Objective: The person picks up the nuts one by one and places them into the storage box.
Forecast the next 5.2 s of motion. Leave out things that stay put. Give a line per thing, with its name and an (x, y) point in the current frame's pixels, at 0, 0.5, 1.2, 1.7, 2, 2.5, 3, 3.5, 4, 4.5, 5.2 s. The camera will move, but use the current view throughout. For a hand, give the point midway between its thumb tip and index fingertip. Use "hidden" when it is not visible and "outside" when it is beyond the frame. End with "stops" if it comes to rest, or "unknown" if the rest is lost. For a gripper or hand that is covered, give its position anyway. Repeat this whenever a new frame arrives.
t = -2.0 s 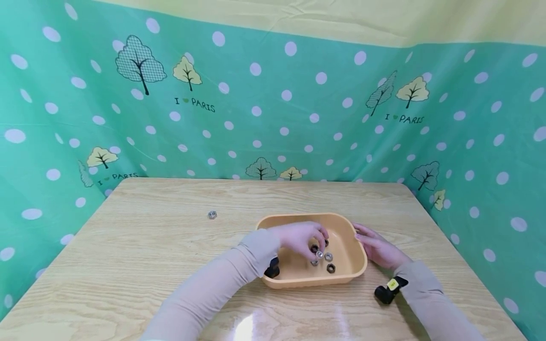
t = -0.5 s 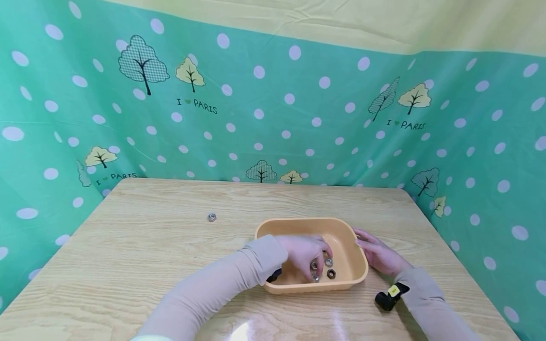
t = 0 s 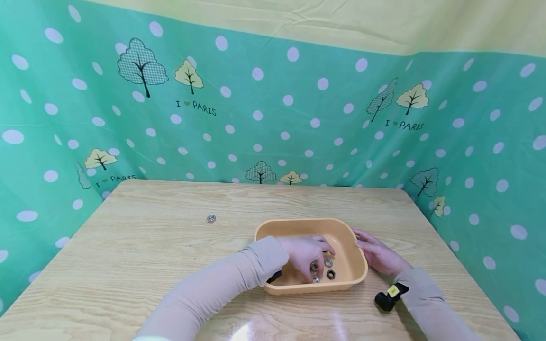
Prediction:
left hand: (312, 283) (312, 283) (318, 266) (320, 255) (321, 253) (318, 246) (308, 238) (288, 226) (268, 231) (249, 231) (222, 228)

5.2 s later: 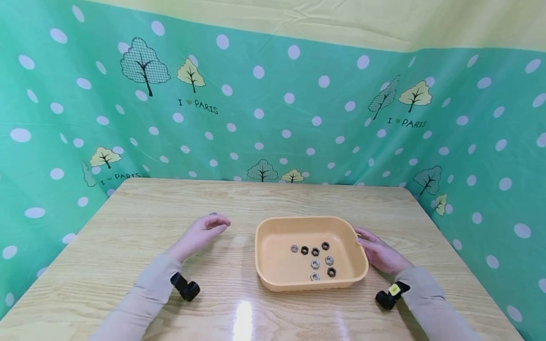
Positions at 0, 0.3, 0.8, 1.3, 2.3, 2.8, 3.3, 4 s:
left hand: (223, 225) (216, 226) (206, 221) stops

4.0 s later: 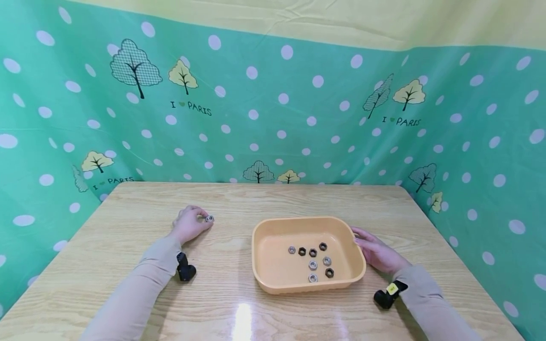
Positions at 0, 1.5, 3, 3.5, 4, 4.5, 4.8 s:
silver hex nut: (209, 219) (215, 216) (228, 213) (236, 212) (253, 206) (273, 202) (282, 201)
left hand: (205, 221) (209, 221) (223, 219) (232, 216) (249, 210) (269, 207) (279, 206)

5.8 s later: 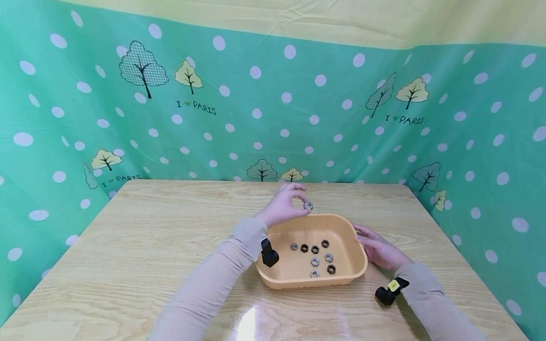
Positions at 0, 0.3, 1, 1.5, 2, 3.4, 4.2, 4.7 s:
silver hex nut: (308, 206) (309, 210) (315, 226) (314, 241) (310, 249) (303, 259) stops
left hand: (306, 210) (307, 215) (314, 232) (311, 247) (306, 253) (300, 264) (300, 266) (311, 250)

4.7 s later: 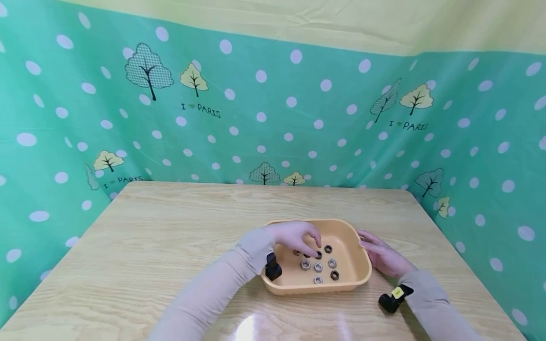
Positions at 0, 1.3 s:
left hand: (315, 254) (261, 219)

